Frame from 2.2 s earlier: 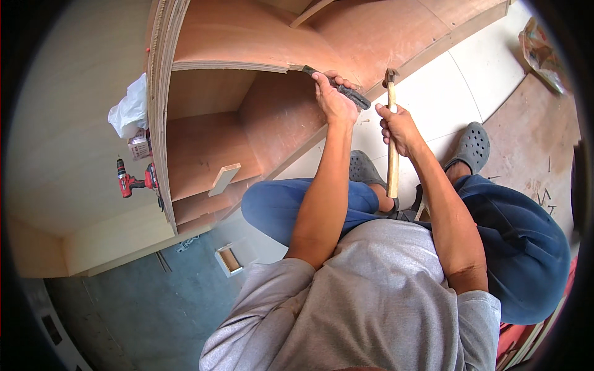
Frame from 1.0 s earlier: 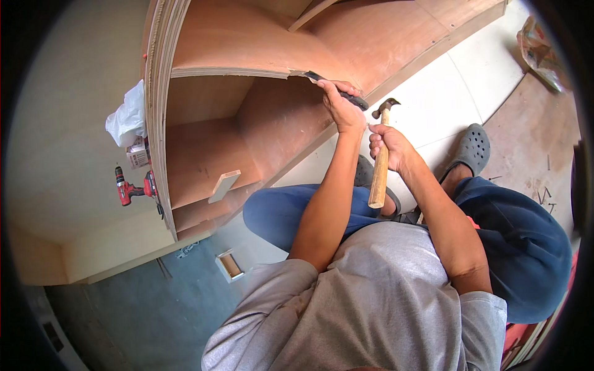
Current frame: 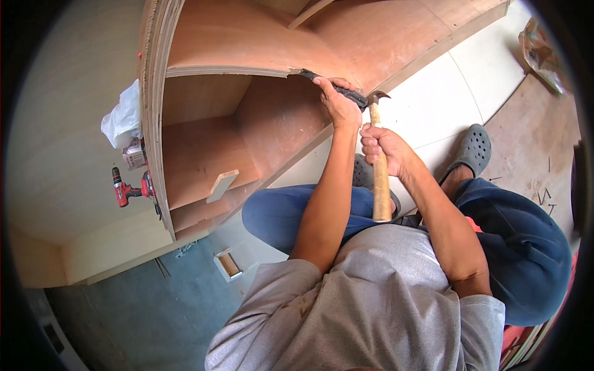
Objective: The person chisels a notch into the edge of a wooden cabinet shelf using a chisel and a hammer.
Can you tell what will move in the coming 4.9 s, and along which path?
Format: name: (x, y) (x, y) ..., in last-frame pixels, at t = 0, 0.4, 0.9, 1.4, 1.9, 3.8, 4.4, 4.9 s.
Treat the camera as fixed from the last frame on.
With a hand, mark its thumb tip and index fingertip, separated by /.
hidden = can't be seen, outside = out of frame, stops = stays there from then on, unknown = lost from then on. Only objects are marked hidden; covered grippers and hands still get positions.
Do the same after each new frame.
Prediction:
right hand: (361, 130)/(366, 130) (361, 131)/(369, 133) (369, 130)/(376, 130) (368, 123)/(377, 123) (369, 123)/(377, 127) (371, 127)/(379, 131) (358, 135)/(368, 137) (359, 133)/(368, 137)

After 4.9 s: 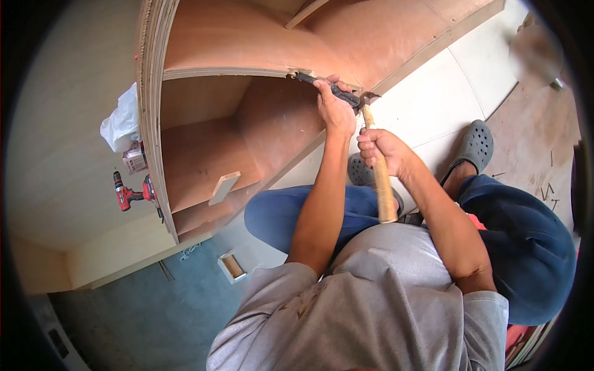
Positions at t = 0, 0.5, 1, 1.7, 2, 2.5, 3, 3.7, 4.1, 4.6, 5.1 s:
wooden-handled claw hammer: (378, 155) (378, 154) (378, 157) (378, 158) (383, 156) (382, 158) (391, 146) (379, 152) stops
left hand: (313, 80)/(336, 76) (314, 78)/(336, 75) (313, 78)/(332, 78) (312, 75)/(333, 76) (315, 75)/(334, 76) (315, 79)/(334, 80) (330, 78)/(343, 79) (326, 78)/(341, 82) stops
right hand: (361, 131)/(370, 134) (358, 134)/(365, 135) (357, 138)/(362, 135) (360, 136)/(370, 139) (373, 129)/(381, 133) (361, 138)/(370, 142) (380, 121)/(389, 125) (369, 125)/(376, 128) (368, 131)/(376, 136) (358, 137)/(367, 138) (360, 134)/(368, 136)

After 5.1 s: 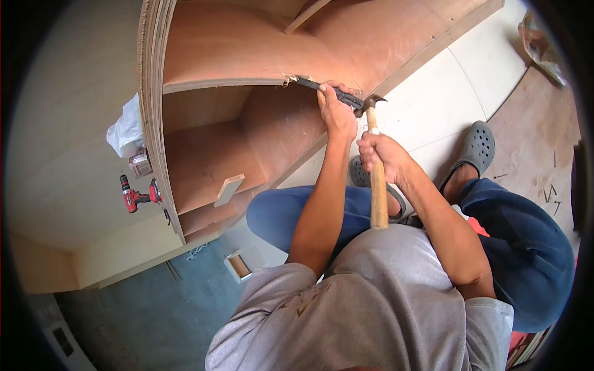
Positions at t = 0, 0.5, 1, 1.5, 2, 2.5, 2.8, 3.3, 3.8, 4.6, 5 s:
wooden-handled claw hammer: (377, 160) (382, 156) (380, 159) (381, 158) (377, 164) (380, 159) (382, 157) (386, 151) (385, 148) (390, 149) (389, 153)
right hand: (359, 138)/(367, 140) (374, 134)/(382, 136) (373, 134)/(380, 136) (376, 133)/(382, 136) (366, 138)/(373, 140) (364, 137)/(375, 140) (373, 131)/(381, 133) (366, 133)/(375, 134) (371, 126)/(380, 129) (381, 126)/(389, 128) (380, 129)/(388, 132)

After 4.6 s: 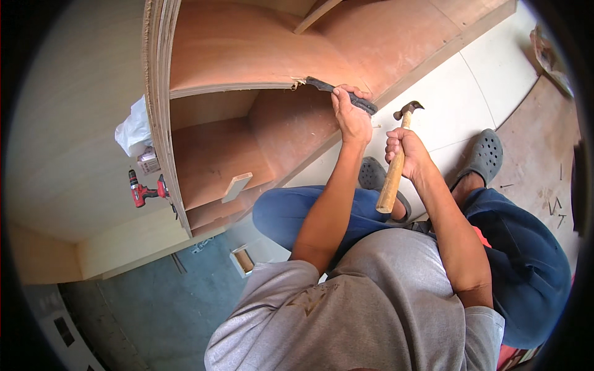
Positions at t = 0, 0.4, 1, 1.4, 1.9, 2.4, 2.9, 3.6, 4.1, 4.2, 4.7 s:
black-handled chisel: (343, 93) (344, 93) (340, 94) (341, 93) (339, 93) (338, 93) (337, 94) (338, 92) (337, 89) (338, 92) (360, 112)
wooden-handled claw hammer: (397, 156) (396, 159) (395, 158) (394, 159) (393, 162) (388, 162) (379, 169) (383, 164) (385, 161) (391, 161) (398, 156)
left hand: (334, 88)/(349, 90) (336, 89)/(350, 92) (333, 89)/(348, 90) (332, 88)/(348, 89) (330, 87)/(346, 88) (328, 86)/(343, 87) (326, 88)/(342, 88) (321, 88)/(345, 85) (322, 88)/(348, 85) (323, 87)/(349, 83) (343, 103)/(367, 109)
right hand: (389, 132)/(397, 135) (388, 135)/(396, 139) (388, 134)/(396, 137) (385, 135)/(394, 138) (380, 137)/(388, 139) (377, 138)/(386, 142) (361, 144)/(371, 145) (362, 143)/(372, 145) (372, 143)/(382, 143) (377, 135)/(388, 139) (387, 133)/(394, 135)

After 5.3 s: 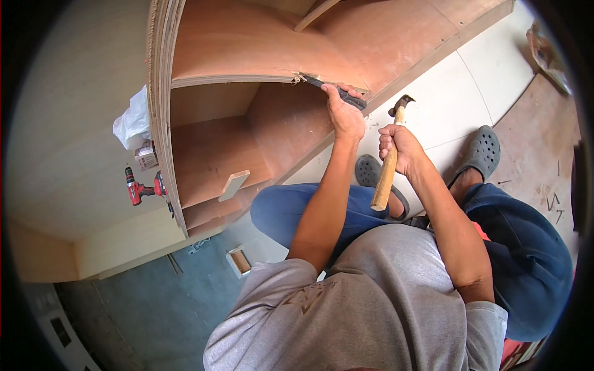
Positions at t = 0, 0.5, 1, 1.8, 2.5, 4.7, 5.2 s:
black-handled chisel: (336, 91) (344, 90) (338, 87) (340, 79) (339, 81) (337, 82) (337, 91)
wooden-handled claw hammer: (391, 152) (392, 152) (391, 154) (395, 148) (407, 141) (396, 148) (395, 148)
left hand: (321, 86)/(344, 88) (328, 87)/(350, 88) (325, 83)/(346, 84) (325, 77)/(348, 76) (323, 78)/(348, 77) (326, 79)/(349, 81) (324, 86)/(349, 88)
right hand: (382, 129)/(389, 130) (381, 130)/(388, 131) (381, 130)/(388, 131) (377, 131)/(386, 130) (396, 112)/(403, 117) (378, 127)/(388, 126) (384, 125)/(391, 128)

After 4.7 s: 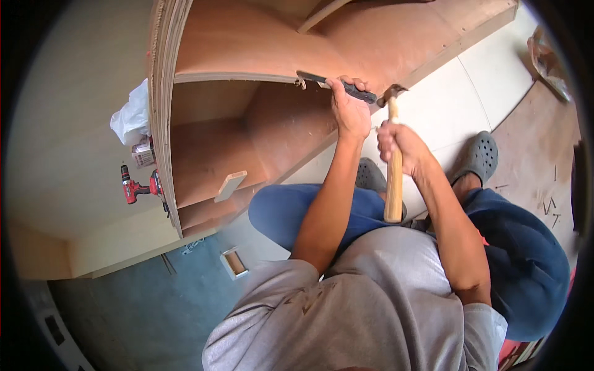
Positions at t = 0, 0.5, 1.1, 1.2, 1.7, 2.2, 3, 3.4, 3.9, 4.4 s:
black-handled chisel: (337, 84) (336, 93) (335, 93) (336, 91) (335, 91) (336, 93) (333, 89) (333, 88) (347, 96) (334, 88)
wooden-handled claw hammer: (394, 151) (393, 151) (390, 156) (383, 161) (378, 166) (384, 162) (384, 157) (383, 157) (387, 158) (387, 156)
left hand: (326, 81)/(349, 83) (324, 88)/(348, 90) (320, 88)/(343, 90) (321, 87)/(344, 90) (320, 85)/(344, 87) (318, 87)/(342, 88) (318, 84)/(342, 86) (315, 84)/(340, 84) (343, 90)/(361, 97) (320, 85)/(345, 88)
right hand: (377, 129)/(387, 129) (383, 128)/(390, 131) (379, 132)/(385, 135) (374, 134)/(381, 137) (371, 139)/(381, 142) (368, 142)/(376, 139) (367, 142)/(376, 140) (366, 137)/(375, 139) (376, 138)/(383, 141) (375, 135)/(385, 139)

